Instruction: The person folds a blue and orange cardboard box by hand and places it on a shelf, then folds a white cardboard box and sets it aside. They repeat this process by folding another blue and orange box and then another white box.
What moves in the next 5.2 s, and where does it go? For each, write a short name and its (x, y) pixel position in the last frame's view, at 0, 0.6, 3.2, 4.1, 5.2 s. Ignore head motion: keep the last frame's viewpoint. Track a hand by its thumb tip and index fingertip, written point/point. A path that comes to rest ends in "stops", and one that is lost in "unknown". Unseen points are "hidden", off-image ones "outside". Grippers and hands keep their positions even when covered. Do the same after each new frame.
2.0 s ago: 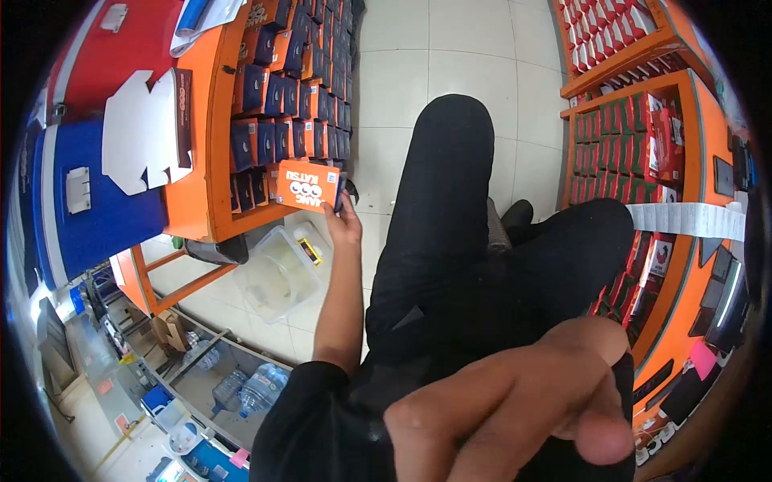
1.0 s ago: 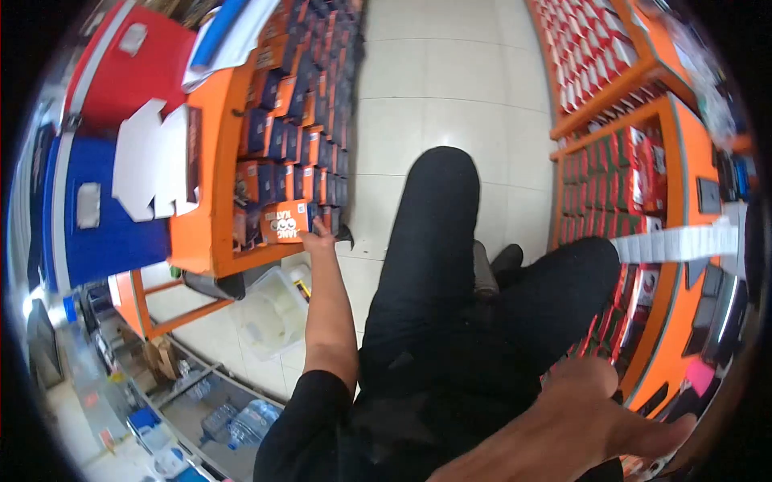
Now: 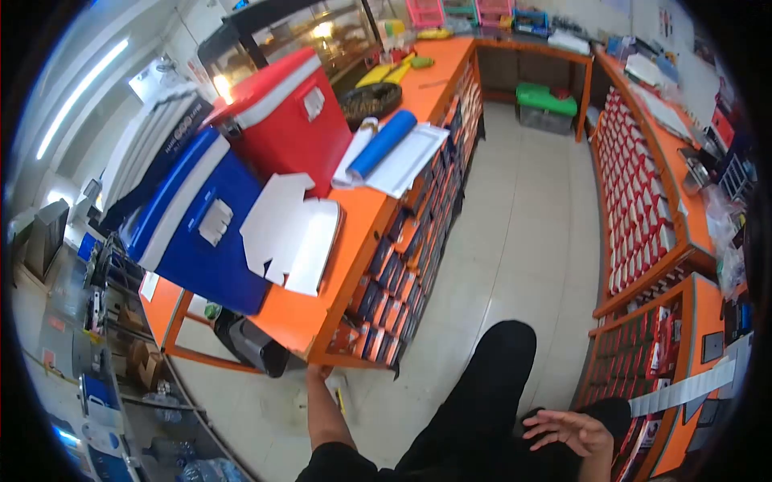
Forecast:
blue and orange cardboard box: (343, 335) hidden hidden hidden (425, 374)
blue and orange cardboard box with white inside: (291, 234) (291, 234) (253, 233) (573, 456) (576, 429)
left hand: (321, 342)/(328, 337) (333, 339)/(337, 334) (275, 271)/(271, 262) (526, 470)/(532, 469) (560, 445)/(558, 448)
right hand: (586, 428)/(544, 408) (559, 432)/(526, 412) (582, 418)/(591, 400) outside/(580, 477) (583, 456)/(590, 451)

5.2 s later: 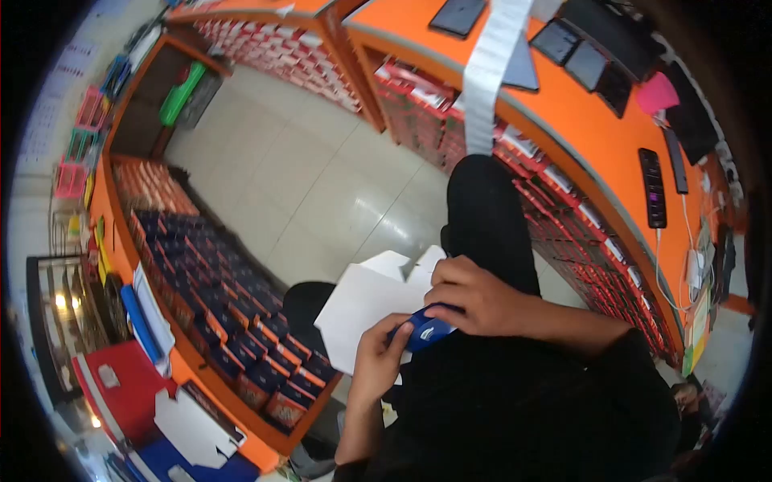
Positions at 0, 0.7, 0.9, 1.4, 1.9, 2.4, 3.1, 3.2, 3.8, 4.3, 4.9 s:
blue and orange cardboard box with white inside: (386, 311) (404, 288) (407, 280) (413, 260) (398, 269) (409, 300) (447, 304) (444, 304) (446, 258) (437, 269) (420, 315)
left hand: (410, 321)/(418, 319) (346, 312)/(343, 282) (380, 311)/(362, 288) (409, 315)/(387, 295) (402, 312)/(384, 300) (355, 319)/(379, 266) (439, 322)/(425, 277) (436, 312)/(423, 268) (443, 309)/(424, 265) (429, 309)/(425, 279) (413, 315)/(384, 284)
right hand: (433, 312)/(433, 301) (434, 294)/(420, 267) (439, 293)/(424, 272) (432, 327)/(413, 319) (433, 322)/(415, 317) (435, 313)/(418, 299) (436, 290)/(427, 276) (440, 290)/(432, 277) (455, 298)/(458, 276) (444, 300)/(430, 284) (422, 305)/(411, 279)

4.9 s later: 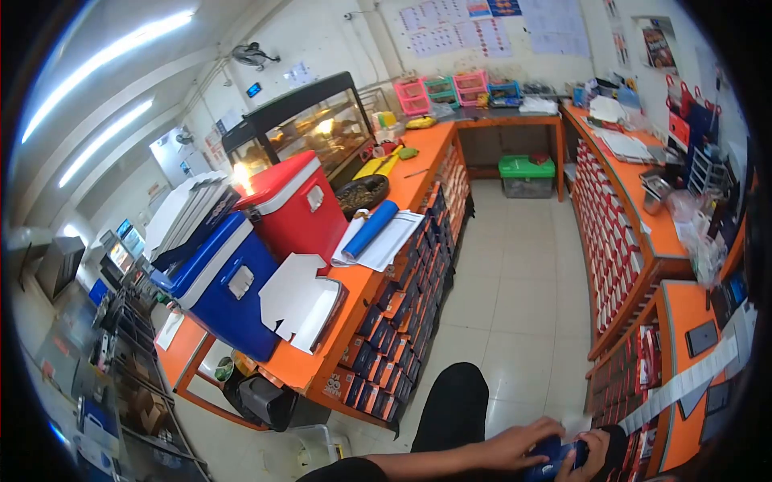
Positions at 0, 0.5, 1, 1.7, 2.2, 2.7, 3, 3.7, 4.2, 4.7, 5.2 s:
blue and orange cardboard box with white inside: (555, 455) (561, 437) (561, 423) (554, 411) (499, 457) (507, 448) (474, 444) (363, 383) (347, 383) stops
left hand: (545, 454)/(559, 427) (539, 435)/(544, 407) (509, 397)/(516, 401) (507, 415)/(504, 405) (484, 460)/(495, 440) (480, 463)/(497, 434) (453, 442)/(461, 445) (351, 395)/(361, 391) (357, 397)/(364, 397) (328, 309)/(322, 315) (311, 311)/(307, 308)
right hand: (571, 450)/(583, 434) (578, 448)/(602, 423) (558, 457)/(589, 429) (571, 445)/(588, 420) outside/(544, 454) outside/(546, 458) (501, 479)/(495, 460) (513, 464)/(519, 439) unknown

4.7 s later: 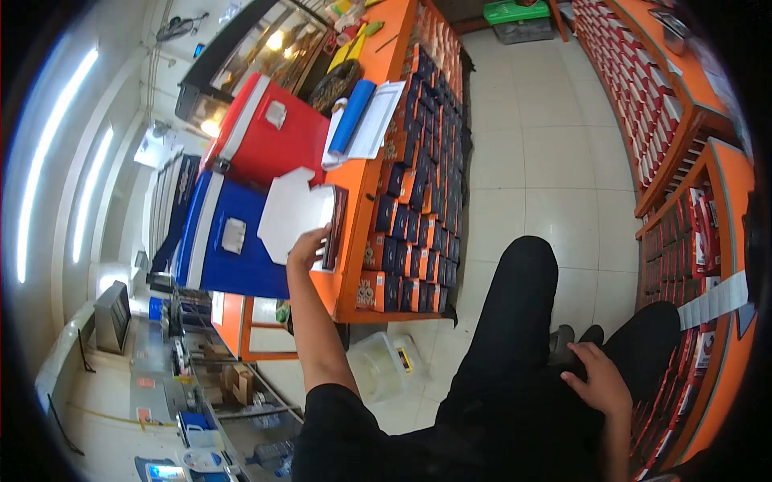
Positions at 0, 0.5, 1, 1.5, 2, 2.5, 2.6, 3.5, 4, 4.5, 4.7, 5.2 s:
blue and orange cardboard box with white inside: (302, 219) (296, 214) (430, 235) (568, 382) (553, 361) (566, 352) (586, 362) (634, 344) (630, 343) (630, 353) (630, 345) (608, 392)
left hand: (329, 221)/(330, 228) (310, 231)/(306, 230) (457, 316)/(455, 301) (544, 407)/(560, 400) (556, 380)/(565, 381) (571, 362)/(580, 352) (573, 361)/(580, 346) (587, 358)/(599, 335) (587, 347)/(590, 327) (587, 360)/(597, 338) (562, 323)/(583, 296) (590, 361)/(608, 346)

